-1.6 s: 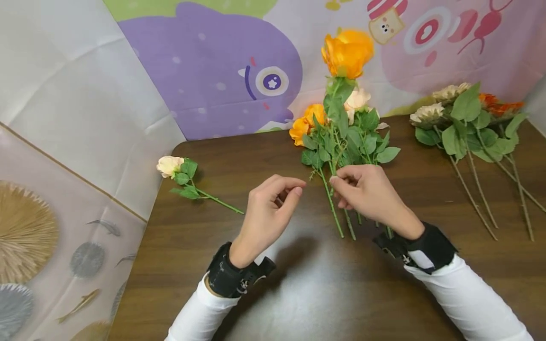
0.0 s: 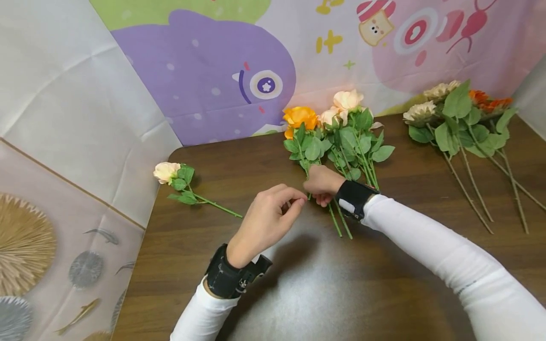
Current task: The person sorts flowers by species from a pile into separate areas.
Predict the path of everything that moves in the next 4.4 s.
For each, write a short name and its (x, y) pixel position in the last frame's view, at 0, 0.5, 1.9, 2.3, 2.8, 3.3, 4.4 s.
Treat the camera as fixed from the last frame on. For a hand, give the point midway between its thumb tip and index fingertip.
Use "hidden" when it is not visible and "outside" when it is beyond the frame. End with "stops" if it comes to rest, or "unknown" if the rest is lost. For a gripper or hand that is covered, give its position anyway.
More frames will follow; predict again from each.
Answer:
orange rose: (303, 152) (295, 157) (289, 164) stops
pale peach rose: (188, 189) (188, 189) (187, 189) (189, 186) (190, 179) (200, 150) hidden
left hand: (299, 199) (250, 192) (217, 200) (217, 206) (212, 202) (222, 183) unknown
right hand: (307, 190) (303, 193) (292, 196) (291, 196) (290, 197) (283, 195) unknown

